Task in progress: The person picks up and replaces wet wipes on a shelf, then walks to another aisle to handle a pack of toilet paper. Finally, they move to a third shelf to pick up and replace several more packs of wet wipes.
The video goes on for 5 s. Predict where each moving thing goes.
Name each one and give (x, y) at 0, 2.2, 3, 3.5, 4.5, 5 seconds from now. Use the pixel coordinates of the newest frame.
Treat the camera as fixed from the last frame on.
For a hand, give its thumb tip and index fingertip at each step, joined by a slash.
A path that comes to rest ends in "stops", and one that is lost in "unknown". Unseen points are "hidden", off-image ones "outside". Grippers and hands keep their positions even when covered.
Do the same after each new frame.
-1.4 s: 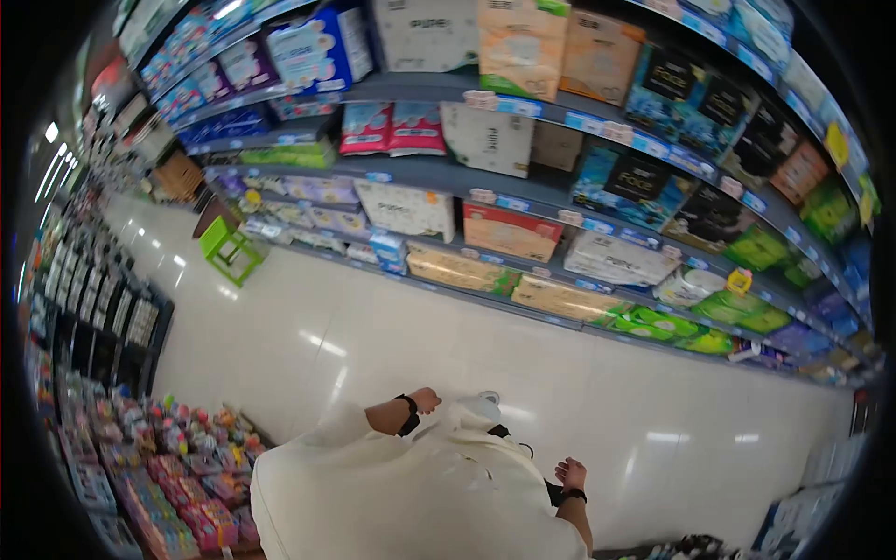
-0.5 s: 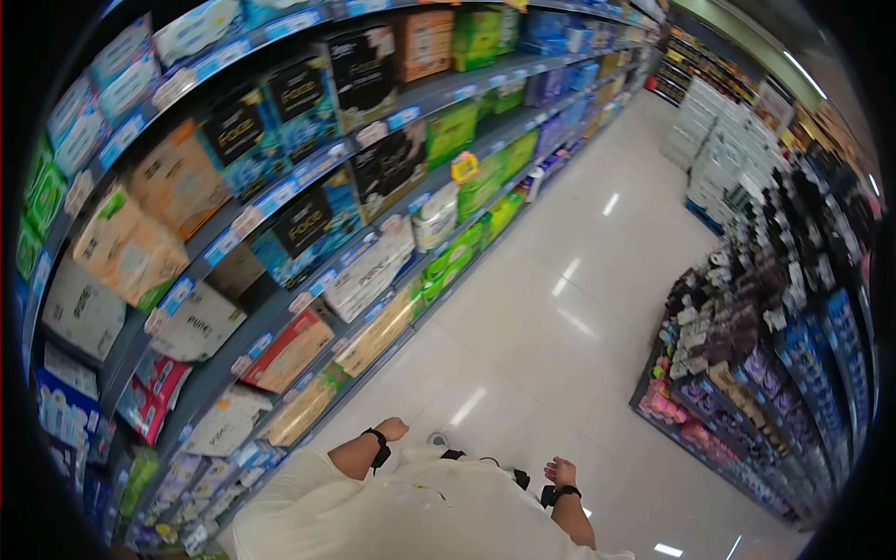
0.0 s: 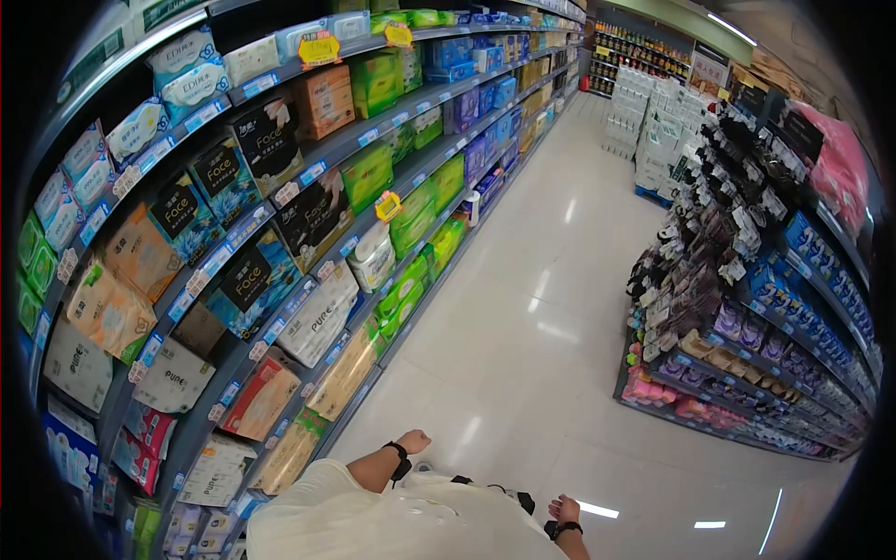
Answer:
left hand: (431, 440)/(426, 442) (570, 388)/(563, 398) (542, 275)/(539, 284) (550, 243)/(546, 251) (532, 152)/(532, 157) (538, 162)/(541, 167)
right hand: (562, 495)/(558, 496) (651, 454)/(648, 457) (635, 294)/(631, 299) (626, 250)/(626, 253) (585, 158)/(585, 161) (566, 146)/(566, 147)

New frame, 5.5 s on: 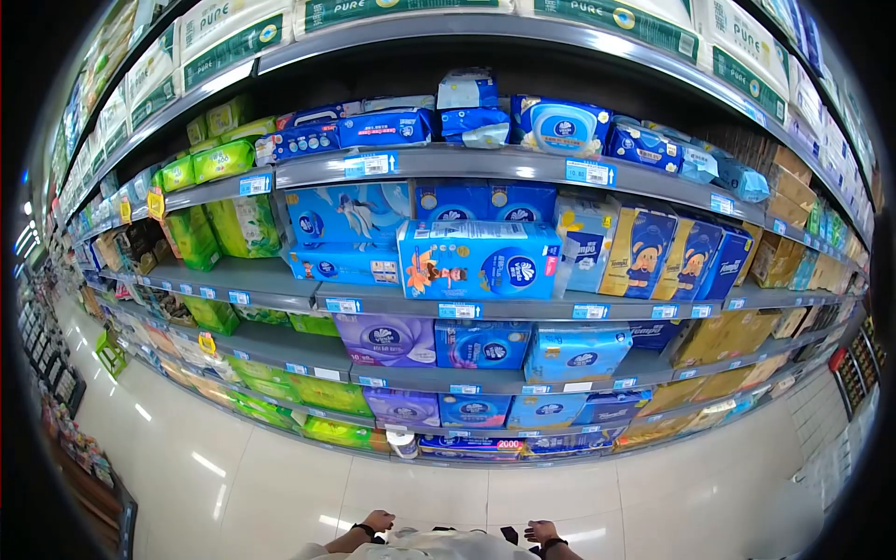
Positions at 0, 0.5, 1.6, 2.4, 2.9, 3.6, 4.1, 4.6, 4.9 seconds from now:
blue wet wipes pack with cartoon print: (468, 90) (468, 90) (468, 90) (479, 92) (472, 86) (482, 73) (470, 63) (464, 82) (501, 120)
left hand: (396, 515)/(395, 521) (401, 521)/(400, 526) (344, 113)/(336, 107) (470, 81)/(444, 97) (456, 76)/(449, 82) (440, 102)/(447, 51) (436, 100)/(422, 34) (445, 98)/(439, 64) (459, 145)/(443, 85)
right hand: (528, 522)/(528, 525) (533, 524)/(532, 527) (601, 148)/(599, 132) (472, 72)/(491, 88) (470, 72)/(479, 85) (485, 53)/(479, 57) (506, 37)/(488, 41) (510, 88)/(508, 73) (549, 101)/(500, 108)

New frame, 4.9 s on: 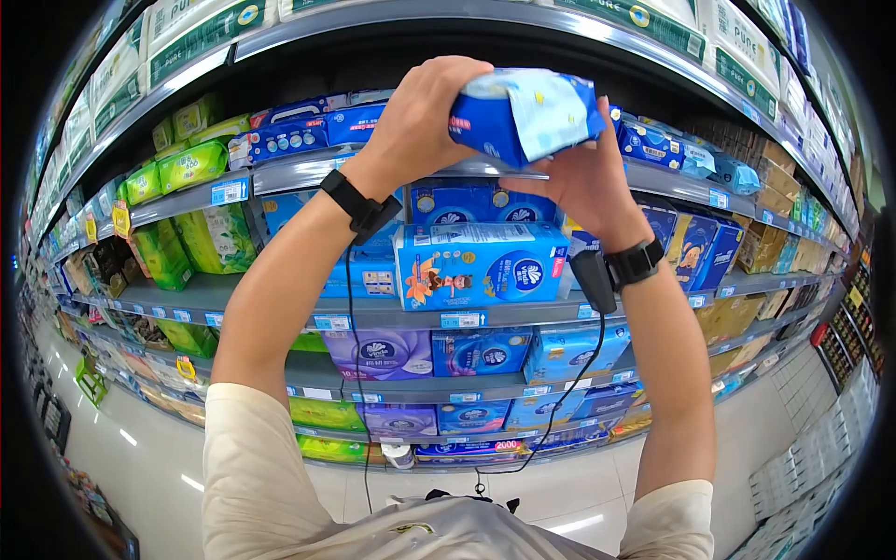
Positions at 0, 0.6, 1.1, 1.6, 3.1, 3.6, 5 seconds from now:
blue wet wipes pack with cartoon print: (525, 115) (503, 116) (521, 103) (497, 85) (624, 163) (617, 172) (523, 198)
blue wet wipes pack with cartoon print: hidden hidden hidden hidden (495, 117) (481, 92) (504, 89)
left hand: (492, 141)/(489, 69) (486, 124)/(524, 104) (517, 128)/(474, 83) (493, 69)/(481, 41) (502, 122)/(497, 114) (471, 58)/(457, 53) (516, 4)/outside
right hand: (604, 99)/(534, 101) (556, 119)/(530, 115) (566, 129)/(550, 116) (590, 107)/(565, 107) (640, 180)/(627, 166) (634, 189)/(621, 176) (580, 223)/(534, 180)

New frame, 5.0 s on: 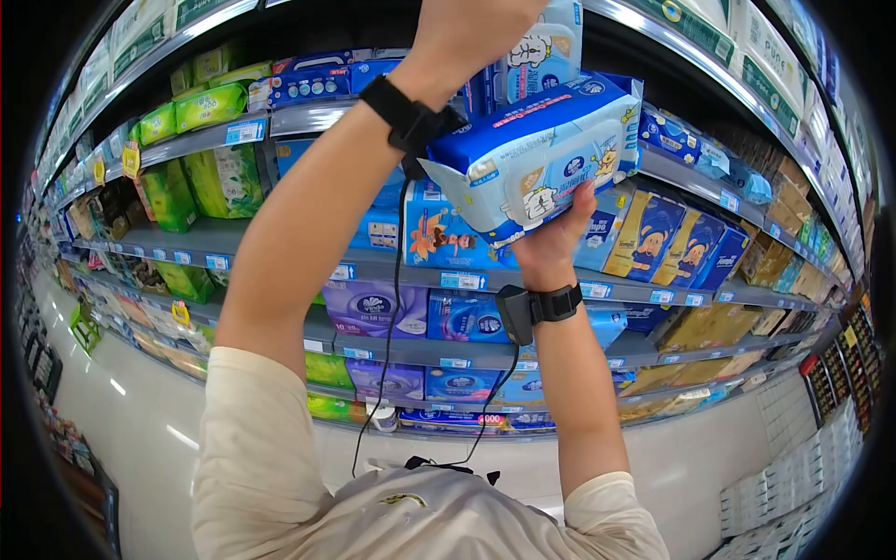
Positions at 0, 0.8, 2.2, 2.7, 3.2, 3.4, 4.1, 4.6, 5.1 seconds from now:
blue wet wipes pack with cartoon print: (539, 157) (580, 139) (600, 164) (583, 175) (581, 191) (579, 196) (576, 191) (549, 145) (525, 105)
blue wet wipes pack with cartoon print: (532, 50) (521, 56) (508, 52) (506, 72) (512, 70) (510, 74) (504, 78) (494, 90) (494, 90)
left hand: outside (511, 39)/(490, 5) (495, 38)/(463, 27) (513, 64)/(491, 44) (511, 74)/(488, 38) (500, 78)/(489, 43) (504, 51)/(476, 35) (550, 123)/(546, 64) (506, 128)/(535, 58)
right hand: (592, 186)/(551, 142) (615, 160)/(587, 128) (634, 178)/(612, 154) (613, 188)/(594, 169) (605, 208)/(589, 190) (600, 214)/(587, 194) (594, 206)/(582, 189) (571, 162)/(554, 142) (545, 135)/(527, 112)

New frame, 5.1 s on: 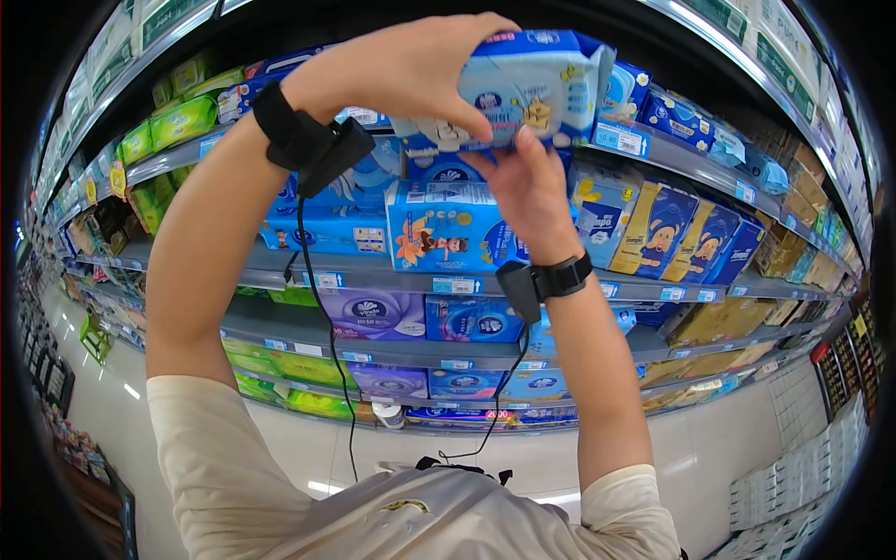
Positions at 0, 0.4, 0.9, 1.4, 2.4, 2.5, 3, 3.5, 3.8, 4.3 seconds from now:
blue wet wipes pack with cartoon print: (501, 92) (470, 39) (491, 44) (484, 46) (487, 37) (488, 34) (505, 36) (507, 47) (501, 64) (500, 62)
left hand: (479, 123)/(511, 34) (464, 61)/outside (477, 61)/(495, 8) (463, 67)/(477, 12) (442, 34)/outside (446, 32)/outside (473, 26)/outside (475, 43)/(449, 9) (470, 67)/(447, 35) (468, 50)/(446, 15)
right hand: (528, 129)/(507, 101) (531, 142)/(520, 118) (526, 35)/outside (527, 49)/(556, 9) (511, 34)/(540, 4) (512, 33)/(544, 0) (527, 37)/(555, 10) (529, 52)/(549, 31) (523, 62)/(545, 36) (535, 51)/(549, 22)

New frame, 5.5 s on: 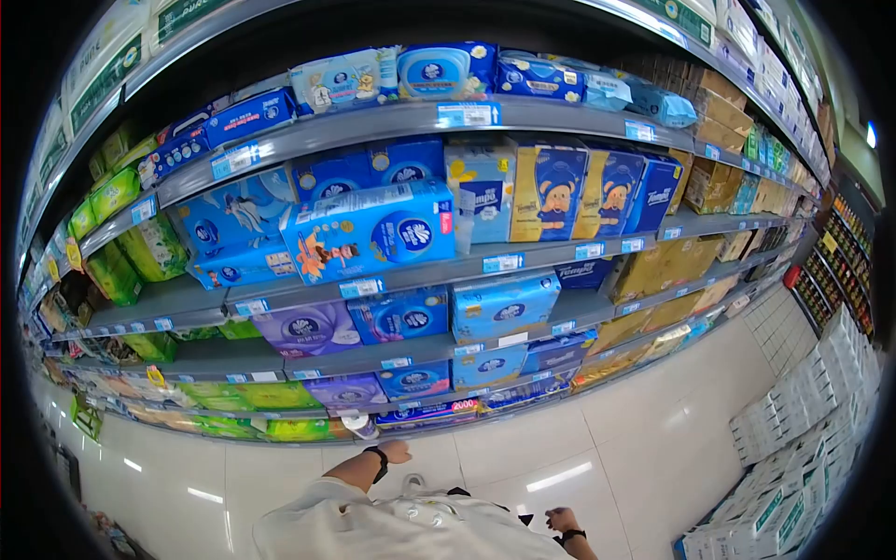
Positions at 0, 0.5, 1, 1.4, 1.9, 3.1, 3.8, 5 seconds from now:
pale blue wet wipes pack: (606, 91) (606, 91) (606, 91) (606, 91) (606, 91) (606, 91) (608, 90) (654, 88)
left hand: (411, 458)/(403, 455) (463, 487)/(457, 492) (548, 450)/(541, 457) (628, 410)/(623, 417) (611, 439)/(607, 448) (652, 151)/(639, 131) (609, 95)/(589, 57) (653, 104)/(655, 75)
right hand: (546, 511)/(546, 515) (590, 534)/(584, 536) (635, 506)/(632, 512) (677, 484)/(673, 487) (696, 432)/(693, 435) (696, 138)/(685, 110) (621, 81)/(608, 77) (669, 82)/(650, 76)

